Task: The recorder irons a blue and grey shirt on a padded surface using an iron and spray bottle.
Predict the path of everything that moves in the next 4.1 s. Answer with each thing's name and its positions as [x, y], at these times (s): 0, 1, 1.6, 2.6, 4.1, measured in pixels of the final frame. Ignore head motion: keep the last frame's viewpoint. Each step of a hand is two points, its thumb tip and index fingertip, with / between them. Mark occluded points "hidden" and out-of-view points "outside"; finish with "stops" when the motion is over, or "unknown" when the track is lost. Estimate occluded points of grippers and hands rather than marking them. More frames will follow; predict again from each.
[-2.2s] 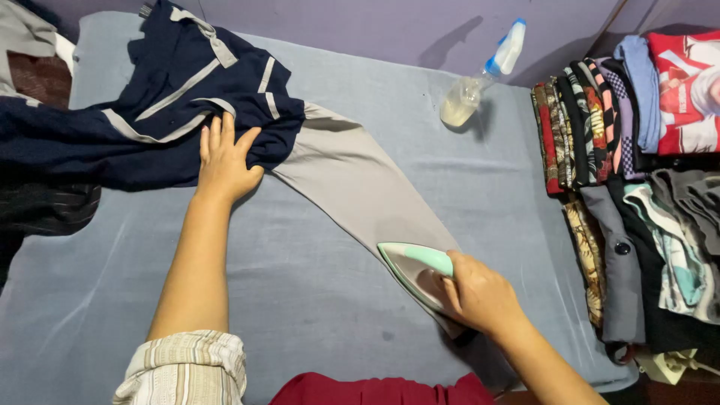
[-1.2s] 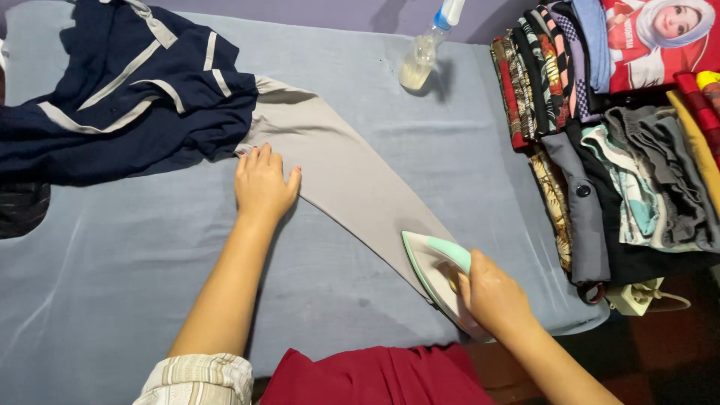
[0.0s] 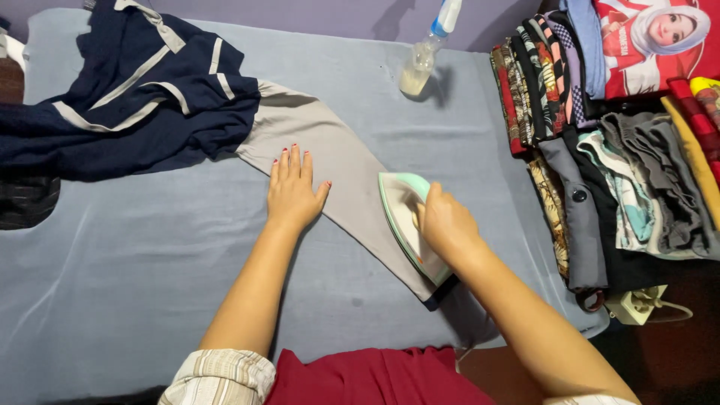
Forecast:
mint green and white iron: [411, 223] [474, 221] [368, 216] [321, 153] [302, 132]
navy and grey long-sleeved shirt: [158, 104] [148, 110] [153, 109] [148, 101] [145, 119]
left hand: [328, 183]/[305, 152] [420, 320]/[431, 312] [255, 115]/[248, 94] [264, 88]/[251, 74] [252, 80]/[246, 78]
right hand: [416, 206]/[435, 200] [484, 207]/[503, 201] [376, 206]/[388, 195] [326, 143]/[344, 133] [306, 117]/[323, 108]

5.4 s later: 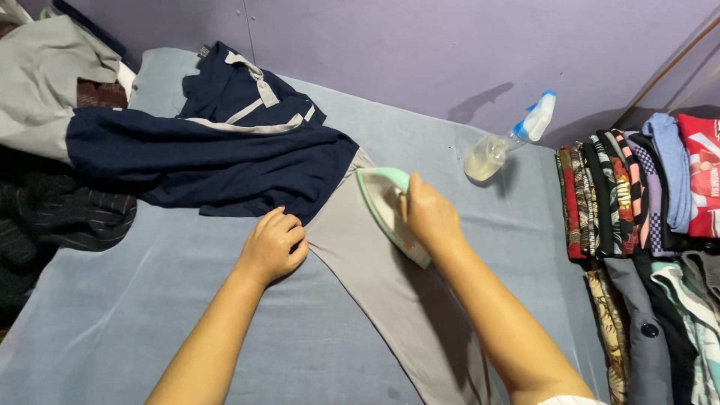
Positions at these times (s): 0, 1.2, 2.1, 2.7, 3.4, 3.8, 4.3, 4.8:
mint green and white iron: [390, 209] [453, 363] [591, 173] [574, 211] stops
navy and grey long-sleeved shirt: [248, 158] [248, 158] [248, 158] [256, 165] [286, 214] [425, 224] [375, 282] [339, 278]
left hand: [305, 239]/[300, 239] [348, 240]/[346, 221] [462, 349]/[448, 298] [447, 349]/[444, 346] [211, 247]/[177, 236] [104, 263]/[76, 260] [368, 266]/[386, 248] [226, 363]/[212, 360]
right hand: [398, 200]/[409, 191] [431, 328]/[439, 308] [573, 173]/[598, 172] [529, 229]/[552, 223] [382, 280]/[380, 275] [640, 340]/[644, 336] unknown

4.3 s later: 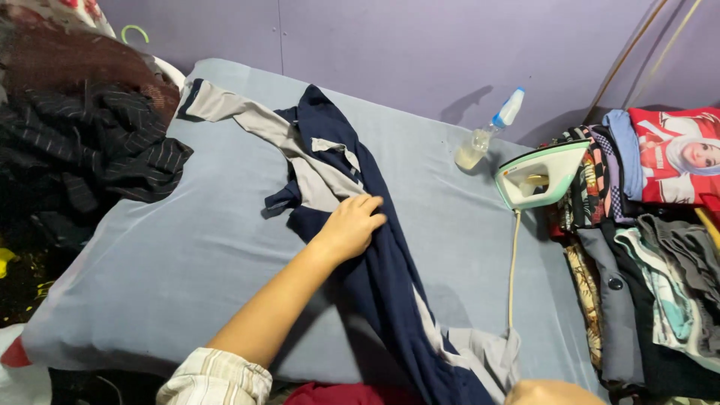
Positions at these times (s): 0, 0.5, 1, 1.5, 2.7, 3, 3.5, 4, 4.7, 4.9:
navy and grey long-sleeved shirt: [371, 259] [339, 258] [359, 255] [402, 325] [388, 206] [385, 203] [370, 218] [344, 220] [350, 222] [395, 310]
left hand: [364, 228]/[379, 211] [241, 299]/[230, 294] [261, 281]/[223, 267] [278, 267]/[287, 261] [335, 251]/[311, 247] [323, 244]/[318, 248] [296, 268]/[294, 264] [205, 279]/[203, 273] [158, 284]/[167, 267] [143, 313]/[155, 298]

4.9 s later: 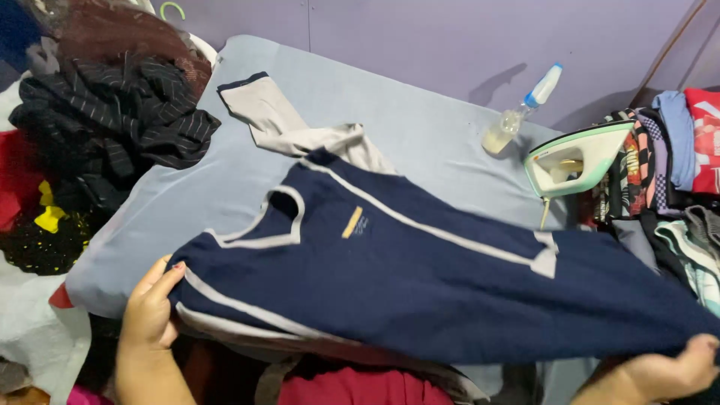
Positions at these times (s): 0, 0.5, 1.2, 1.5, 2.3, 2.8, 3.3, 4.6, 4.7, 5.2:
navy and grey long-sleeved shirt: [416, 281] [406, 307] [427, 301] [420, 298] [403, 193] [408, 198] [399, 219] [404, 244] stops
left hand: [182, 265]/[193, 254] [308, 147]/[287, 153] [394, 77]/[384, 71] [352, 167]/[332, 157] [331, 47]/[324, 38] [274, 206]/[249, 194] [230, 232]/[223, 236] [207, 199]/[202, 203] [202, 197]/[199, 203] [186, 194]/[194, 199]
right hand: [693, 332]/[685, 309] [575, 323]/[573, 324] [586, 327]/[583, 324] [617, 297]/[631, 310] [528, 149]/[531, 149] [472, 267]/[487, 250] [541, 307]/[544, 310] outside outside outside

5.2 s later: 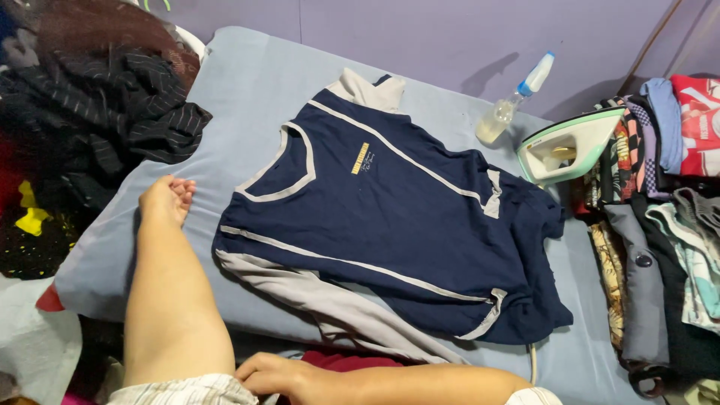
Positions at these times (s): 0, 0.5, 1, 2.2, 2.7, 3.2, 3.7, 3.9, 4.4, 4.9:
navy and grey long-sleeved shirt: [399, 223] [399, 223] [411, 194] [414, 194] [416, 221] [405, 220] [415, 222] stops
left hand: [170, 176]/[179, 182] [182, 167]/[186, 171] [219, 197]/[213, 197] [176, 178]/[183, 177] [199, 207]/[200, 214] [192, 223]/[198, 221] [208, 230]/[219, 230] [208, 232]/[219, 230] [214, 232]/[222, 233] [214, 230]/[222, 230]
right hand: outside [294, 393]/[277, 387] [488, 311]/[484, 310] [618, 301]/[620, 293] [641, 305]/[656, 312] [592, 271]/[606, 276] [602, 283]/[614, 282] [625, 294]/[630, 292] [567, 279]/[588, 270] [571, 281]/[593, 274]

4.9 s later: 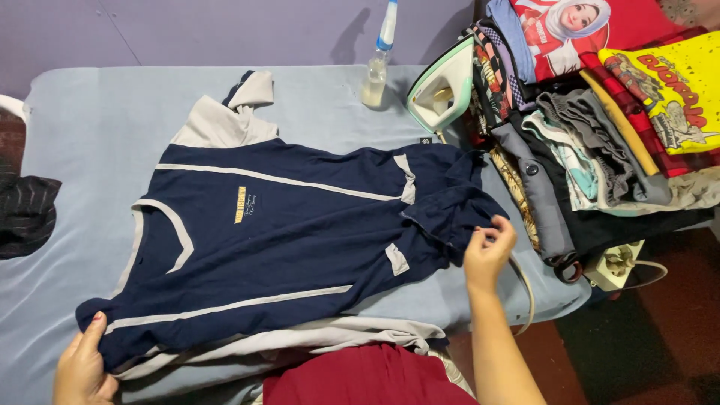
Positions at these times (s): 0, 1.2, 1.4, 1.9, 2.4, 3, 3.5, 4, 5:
navy and grey long-sleeved shirt: [306, 234] [312, 237] [298, 242] [275, 243] [240, 93] [296, 140] [267, 154] [273, 150] [300, 145]
left hand: [99, 317]/[112, 311] [95, 310]/[107, 308] [66, 311]/[84, 303] outside outside [41, 265]/outside outside [169, 271]/[134, 248] [220, 207]/[194, 200]
right hand: [476, 229]/[491, 217] [427, 258]/[450, 236] [475, 236]/[475, 230] [580, 172]/[562, 159] [612, 106]/[580, 80] [458, 230]/[473, 218] [247, 289]/[246, 264] [233, 218]/[228, 221] [230, 145]/[226, 149]

